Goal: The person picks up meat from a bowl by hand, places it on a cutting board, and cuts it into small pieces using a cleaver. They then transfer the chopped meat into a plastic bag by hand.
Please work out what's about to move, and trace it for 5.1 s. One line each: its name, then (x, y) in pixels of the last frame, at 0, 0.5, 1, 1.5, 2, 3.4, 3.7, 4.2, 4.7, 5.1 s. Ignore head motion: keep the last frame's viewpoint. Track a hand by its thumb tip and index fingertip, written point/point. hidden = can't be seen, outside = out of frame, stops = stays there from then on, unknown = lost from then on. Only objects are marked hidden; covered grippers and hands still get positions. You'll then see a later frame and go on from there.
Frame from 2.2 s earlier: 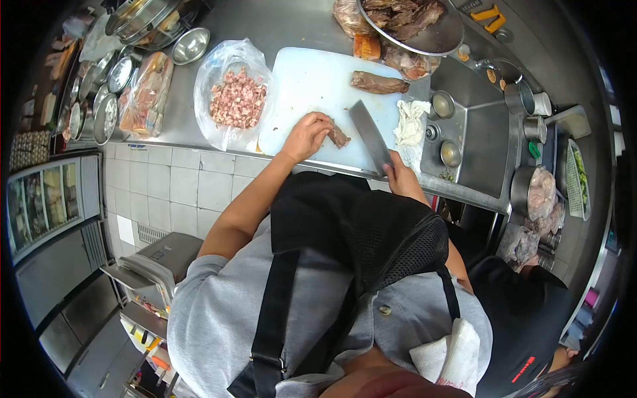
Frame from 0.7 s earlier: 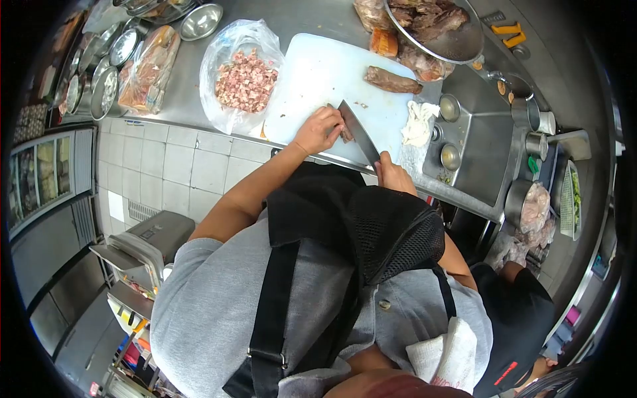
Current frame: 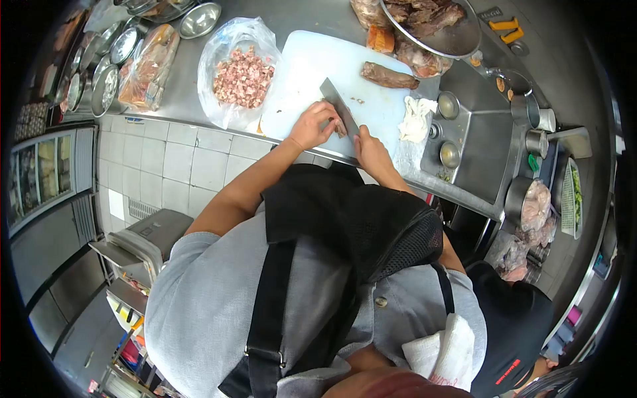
steel cleaver: (341, 110) (354, 126) (353, 124) (351, 125) (351, 125) (354, 125) (355, 126) (354, 120) (345, 112) (334, 102)
right hand: (356, 139)/(362, 137) (369, 153)/(376, 151) (366, 149)/(372, 147) (364, 149)/(371, 146) (367, 152)/(374, 149) (368, 150)/(376, 149) (371, 150)/(377, 150) (368, 141)/(373, 139) (357, 134)/(363, 134) (344, 129)/(350, 127)

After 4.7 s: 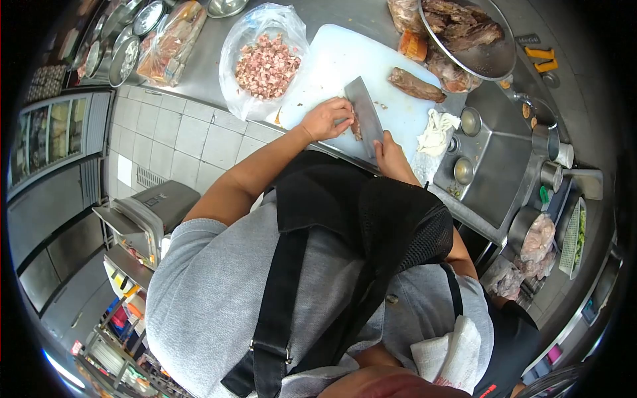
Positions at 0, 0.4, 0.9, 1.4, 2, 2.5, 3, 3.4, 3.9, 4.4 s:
steel cleaver: (366, 116) (357, 104) (372, 104) (406, 145) (397, 136) (410, 136) (404, 143) (388, 137) (385, 126) (384, 121)
small piece of cooked meat: (355, 124) (354, 125) (357, 120) (370, 127) (358, 113) (364, 113) (372, 125) stops
left hand: (351, 122)/(350, 120) (351, 122)/(350, 119) (349, 123)/(350, 120) (369, 133)/(381, 119) (370, 143)/(379, 127) (376, 146)/(387, 124) (364, 129)/(370, 122) stops
right hand: (376, 140)/(382, 141) (363, 133)/(369, 132) (377, 134)/(385, 130) (405, 168)/(408, 169) (399, 166)/(406, 164) (412, 164)/(418, 161) (408, 171)/(414, 169) (400, 168)/(404, 166) (398, 154)/(404, 152) (397, 148)/(402, 147)

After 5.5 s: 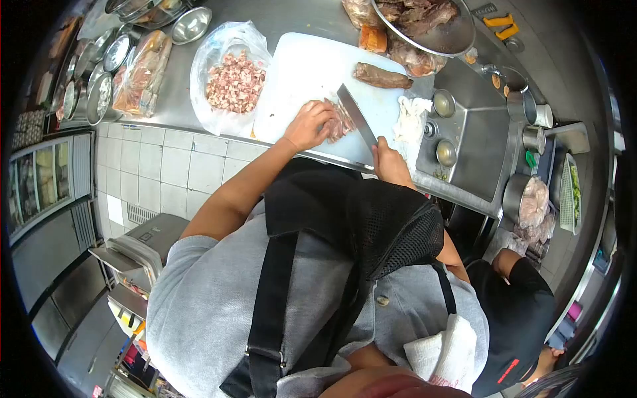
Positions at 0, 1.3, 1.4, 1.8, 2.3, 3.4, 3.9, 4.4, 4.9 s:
steel cleaver: (358, 118) (350, 123) (349, 123) (344, 121) (336, 110) (337, 102) (341, 128) stops
left hand: (328, 125)/(333, 117) (328, 123)/(332, 116) (328, 125)/(332, 119) (328, 123)/(332, 118) (329, 125)/(330, 123) (328, 132)/(335, 127) (329, 131)/(330, 127) stops
right hand: (374, 149)/(379, 147) (364, 150)/(370, 149) (365, 152)/(371, 150) (356, 149)/(362, 147) (351, 141)/(356, 138) (350, 131)/(357, 123) (355, 157)/(360, 157) stops

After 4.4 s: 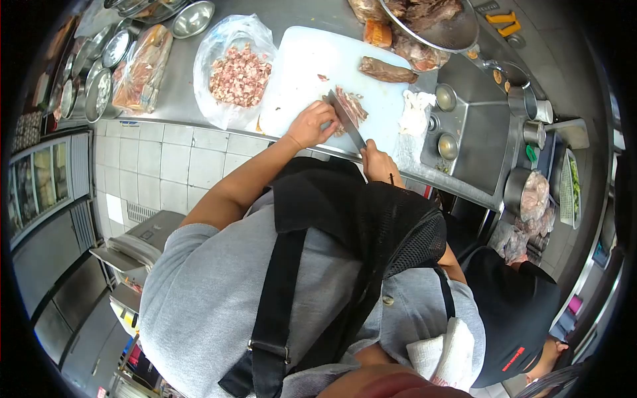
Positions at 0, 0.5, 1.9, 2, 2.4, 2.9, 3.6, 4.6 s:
steel cleaver: (348, 122) (345, 123) (379, 112) (386, 116) (383, 133) (380, 122) (376, 124) (364, 112)
left hand: (336, 123)/(334, 120) (334, 127)/(336, 124) (337, 124)/(355, 103) (335, 130)/(369, 114) (350, 125)/(355, 108) (345, 116)/(346, 88) (356, 122)/(357, 111) (355, 119)/(356, 113)
right hand: (362, 151)/(368, 148) (363, 151)/(369, 148) (384, 140)/(389, 141) (389, 145)/(393, 146) (385, 159)/(390, 158) (383, 148)/(388, 145) (383, 155)/(388, 153) (370, 141)/(375, 140)

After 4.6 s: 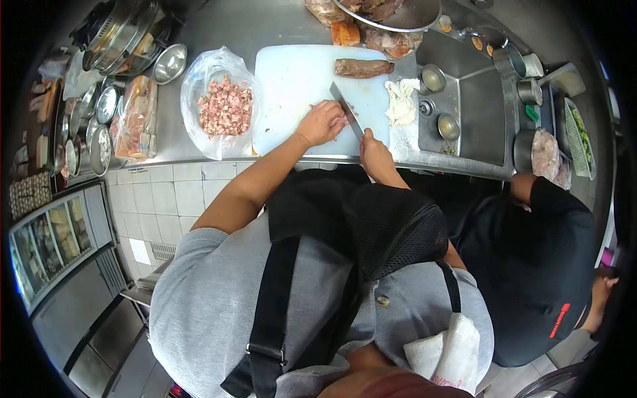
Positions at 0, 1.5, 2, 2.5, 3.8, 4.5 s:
steel cleaver: (348, 113) (351, 124) (346, 116) (336, 111) (335, 112) (340, 129)
left hand: (342, 123)/(342, 117) (335, 124)/(333, 117) (330, 127)/(331, 117) (332, 128)/(329, 117) (326, 132)/(326, 125) (324, 130)/(322, 126)
right hand: (361, 140)/(366, 138) (371, 153)/(374, 150) (362, 143)/(367, 141) (351, 137)/(357, 135) (352, 139)/(358, 137) (353, 153)/(360, 149)

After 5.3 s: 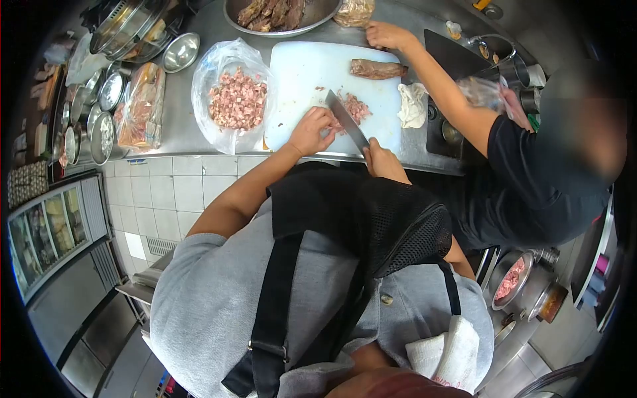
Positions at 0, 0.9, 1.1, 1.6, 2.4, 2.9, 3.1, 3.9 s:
steel cleaver: (348, 123) (341, 126) (335, 120) (337, 126) (333, 136) (334, 135) (382, 137) (274, 97)
small piece of cooked meat: (353, 110) (349, 110) (348, 111) (347, 112) (344, 112) (344, 112) (343, 113) (237, 82)
left hand: (333, 129)/(333, 126) (327, 132)/(328, 129) (326, 132)/(327, 130) (318, 132)/(320, 130) (311, 132)/(310, 133) (311, 133)/(310, 129) (330, 110)/(331, 96) (249, 68)/(242, 60)
right hand: (364, 150)/(371, 150) (359, 153)/(365, 151) (350, 145)/(357, 143) (353, 151)/(359, 150) (349, 159)/(356, 158) (350, 163)/(358, 161) (375, 157)/(374, 162) (286, 115)/(288, 117)

